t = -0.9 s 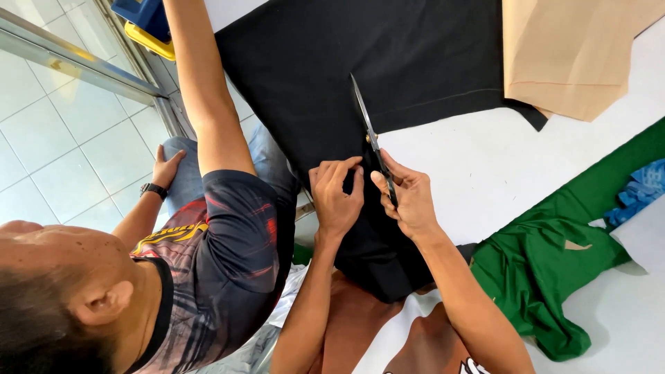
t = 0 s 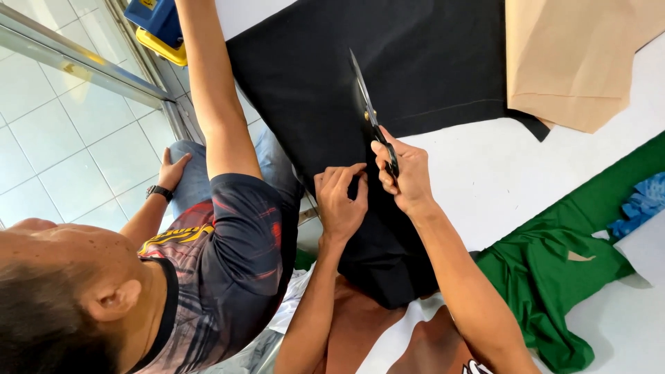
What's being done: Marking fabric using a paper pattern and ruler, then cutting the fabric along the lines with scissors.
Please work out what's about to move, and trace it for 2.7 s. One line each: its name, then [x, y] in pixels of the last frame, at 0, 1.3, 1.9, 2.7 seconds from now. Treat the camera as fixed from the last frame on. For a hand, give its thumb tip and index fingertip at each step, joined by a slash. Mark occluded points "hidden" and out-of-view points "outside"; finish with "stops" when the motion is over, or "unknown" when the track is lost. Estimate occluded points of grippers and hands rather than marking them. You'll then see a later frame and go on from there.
black-handled tailor's scissors: [373, 116] [363, 87] [358, 74] [353, 66]
right hand: [373, 145]/[377, 129] [363, 113]/[367, 97] [357, 97]/[363, 84] [349, 85]/[357, 70]

